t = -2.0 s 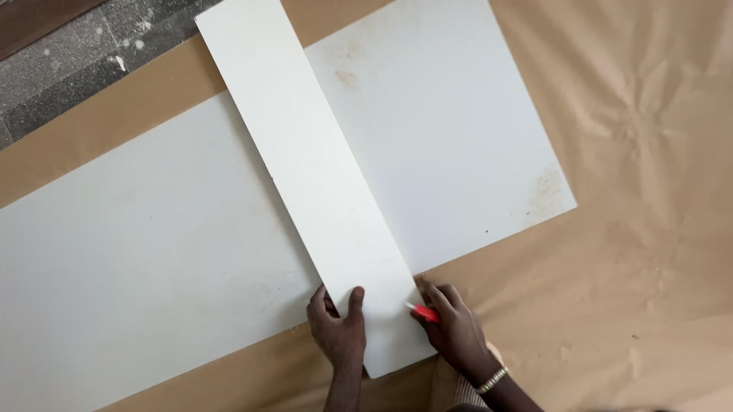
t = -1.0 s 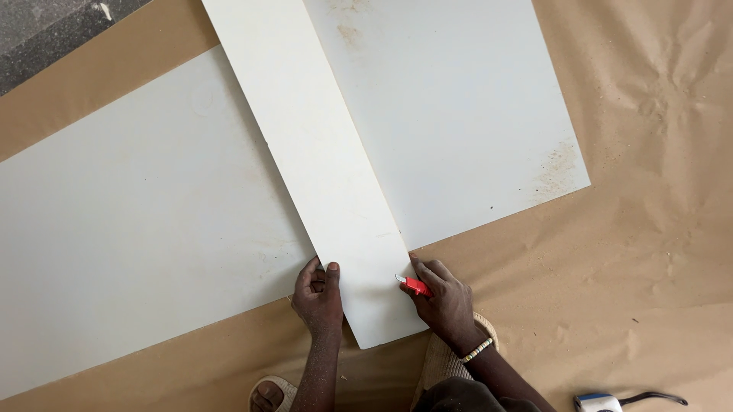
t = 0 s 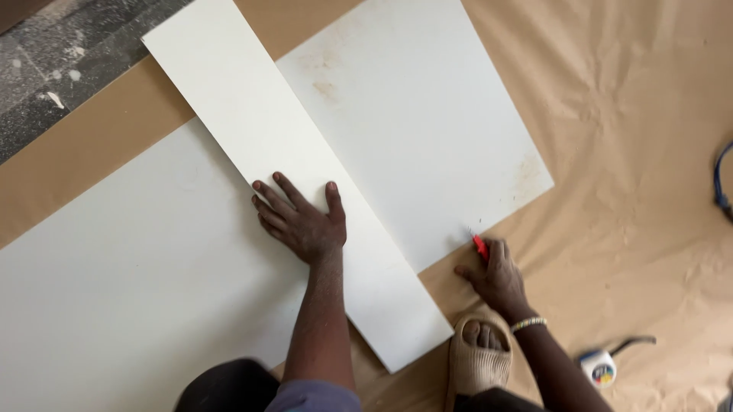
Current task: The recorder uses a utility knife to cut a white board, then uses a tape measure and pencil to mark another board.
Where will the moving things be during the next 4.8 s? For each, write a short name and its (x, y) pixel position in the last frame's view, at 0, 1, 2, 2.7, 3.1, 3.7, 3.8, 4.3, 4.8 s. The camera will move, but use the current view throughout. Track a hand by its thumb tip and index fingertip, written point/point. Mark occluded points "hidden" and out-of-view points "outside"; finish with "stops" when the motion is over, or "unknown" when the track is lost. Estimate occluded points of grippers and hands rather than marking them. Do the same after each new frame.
long white wooden plank: (298, 177) (319, 171) (308, 148) (304, 161) stops
red utility knife: (480, 246) (343, 147) (337, 140) (332, 144) (354, 108) (308, 90) (306, 89) (308, 90) (346, 146)
left hand: (330, 183)/(272, 175) (287, 156)/(231, 137) (274, 147)/(230, 130) (272, 151)/(220, 128) (262, 149)/(220, 146) (259, 148)/(223, 147) (258, 148)/(221, 146) (260, 149)/(223, 148) (268, 153)/(229, 150)
right hand: (458, 268)/(483, 245) (332, 162)/(344, 126) (328, 150)/(337, 112) (321, 157)/(333, 118) (352, 124)/(348, 121) (312, 93)/(324, 123) (310, 94)/(323, 123) (314, 96)/(327, 125) (351, 152)/(363, 177)

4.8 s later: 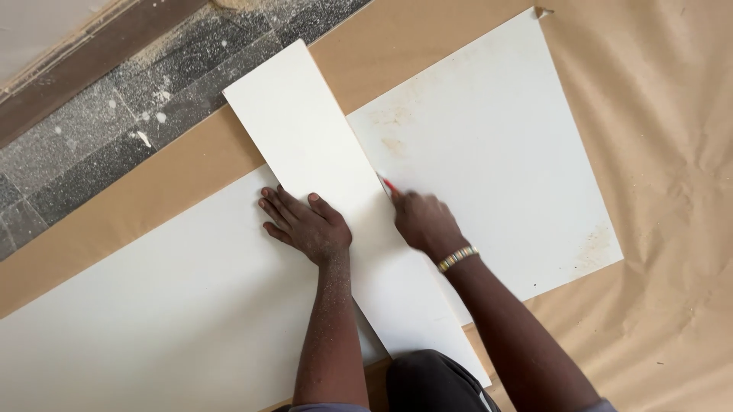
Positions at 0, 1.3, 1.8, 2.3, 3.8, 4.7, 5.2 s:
red utility knife: (389, 187) (445, 277) (478, 311) (451, 274) (486, 290) (430, 225) (506, 322)
left hand: (311, 194)/(274, 189) (307, 197)/(269, 195) (310, 197)/(274, 196) (311, 199)/(275, 198) (320, 190)/(284, 189) (322, 193)/(286, 190) (325, 185)/(288, 183)
right hand: (394, 195)/(406, 217) (450, 288)/(466, 308) (483, 315)/(472, 310) (455, 282)/(471, 304) (491, 295)/(497, 311) (437, 237)/(450, 250) (513, 330)/(526, 349)

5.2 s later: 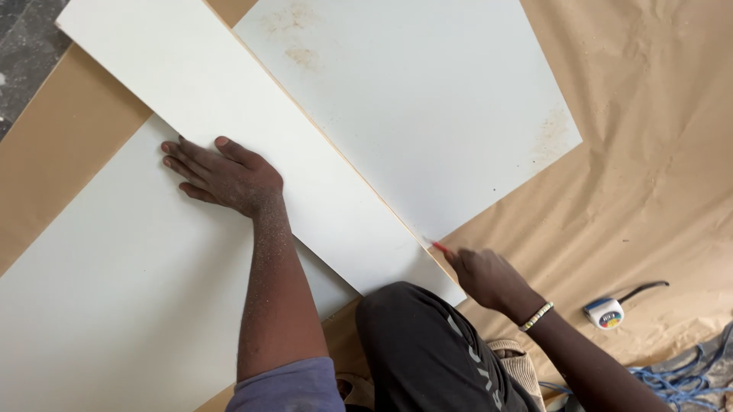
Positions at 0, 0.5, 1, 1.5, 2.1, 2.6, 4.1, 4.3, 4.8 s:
long white wooden plank: (269, 143) (269, 143) (269, 143) (269, 143) (269, 143) (269, 143) (299, 205) (277, 224) (178, 114)
red utility knife: (440, 247) (439, 251) (561, 70) (594, 114) (470, 321) (592, 151) (585, 180) stops
small white rectangular sheet: hidden hidden (394, 70) (443, 84) (313, 159) (471, 8) stops
left hand: (218, 136)/(172, 141) (216, 131)/(173, 139) (214, 137)/(169, 142) (209, 128)/(165, 133) (213, 117)/(170, 117) (215, 107)/(171, 113) (390, 289)/(376, 253) (360, 268)/(338, 248) (203, 268)/(209, 264)
right hand: (447, 253)/(460, 268) (446, 258)/(461, 274) (518, 97)/(549, 91) (540, 151)/(561, 139) (480, 291)/(473, 277) (563, 151)/(577, 141) (429, 270)/(448, 231) (414, 308)/(424, 272) (492, 90)/(525, 53)

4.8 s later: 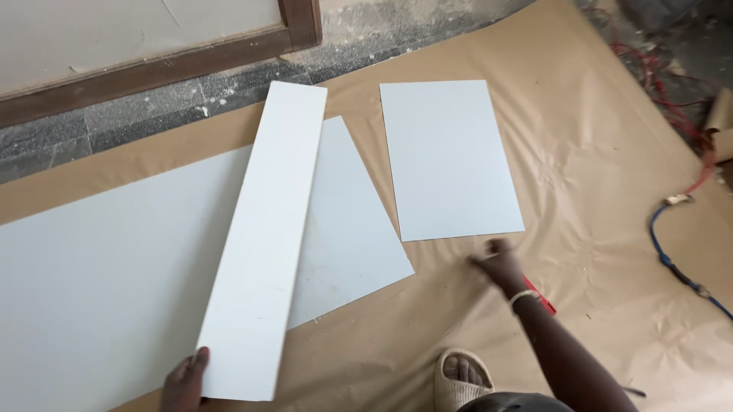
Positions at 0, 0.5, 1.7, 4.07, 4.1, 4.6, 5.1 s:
long white wooden plank: (269, 223) (265, 221) (254, 221) (282, 226) (276, 225) (280, 209) (270, 214)
small white rectangular sheet: (449, 158) (445, 146) (453, 179) (468, 254) (468, 254) (468, 254) (496, 196)
large long white sheet: (114, 286) (114, 286) (114, 286) (127, 289) (118, 287) (215, 286) (215, 286)
left hand: (208, 349)/(208, 359) (194, 369)/(180, 397) (182, 379)/(172, 382) (250, 381)/(248, 368) (241, 386)/(238, 371) (221, 373)/(220, 373) (199, 379)/(194, 384)
right hand: (469, 257)/(490, 243) (475, 219)/(527, 209) (532, 219)/(526, 205) (389, 169)/(394, 164) (389, 169)/(394, 164) (459, 252)/(457, 238) (496, 266)/(493, 269)

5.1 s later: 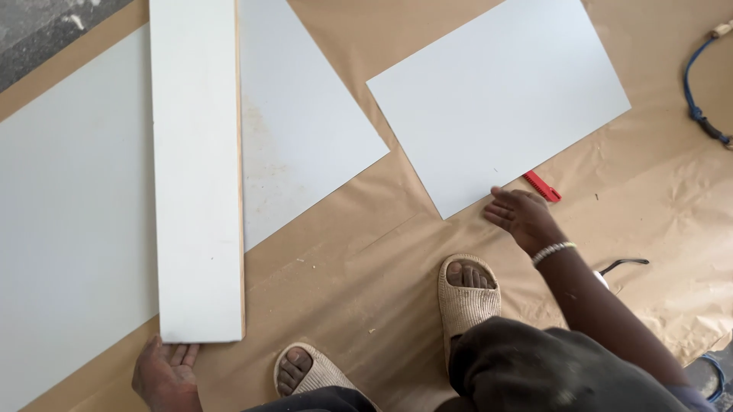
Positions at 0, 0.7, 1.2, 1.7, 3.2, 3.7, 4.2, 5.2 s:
long white wooden plank: (197, 149) (295, 103) stops
small white rectangular sheet: (504, 92) (432, 153) (376, 188) (412, 181) (523, 138) (552, 146) (566, 144) (487, 86)
blue and white tape measure: (600, 279) (600, 279) hidden hidden outside outside (723, 143) (621, 90)
left hand: (155, 339)/(159, 338) (359, 251)/(333, 241) (349, 252)/(334, 242) (352, 242)/(323, 226) (458, 215)/(431, 192) (455, 228)/(454, 231) (482, 226)/(481, 224) (566, 100)/(559, 107)
right hand: (497, 192)/(496, 192) (438, 248)/(441, 254) unknown

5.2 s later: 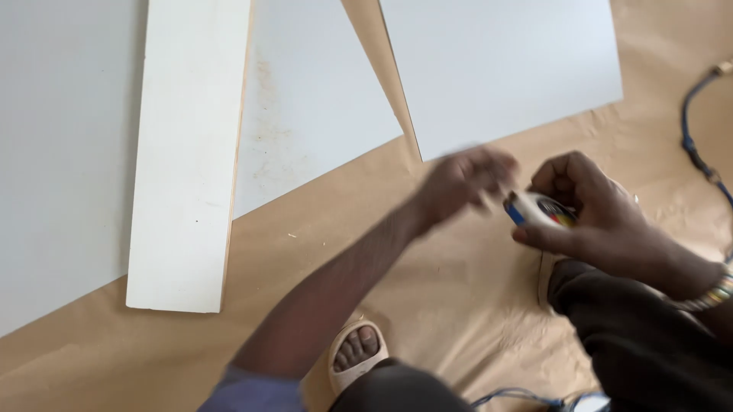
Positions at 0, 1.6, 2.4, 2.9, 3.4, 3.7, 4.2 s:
blue and white tape measure: (541, 213) (549, 53) (573, 8) (456, 104) (455, 94) (449, 92) (452, 65)
green pencil: hidden hidden hidden hidden hidden (455, 117) (433, 67)
left hand: (499, 160)/(496, 159) (254, 86)/(247, 86) (475, 83)/(444, 54) (449, 118)/(427, 80) (446, 112)/(423, 69) (438, 110)/(415, 69) (440, 119)/(411, 77)
right hand: (525, 244)/(544, 201) (537, 51)/(542, 63) (536, 33)/(559, 11) unknown

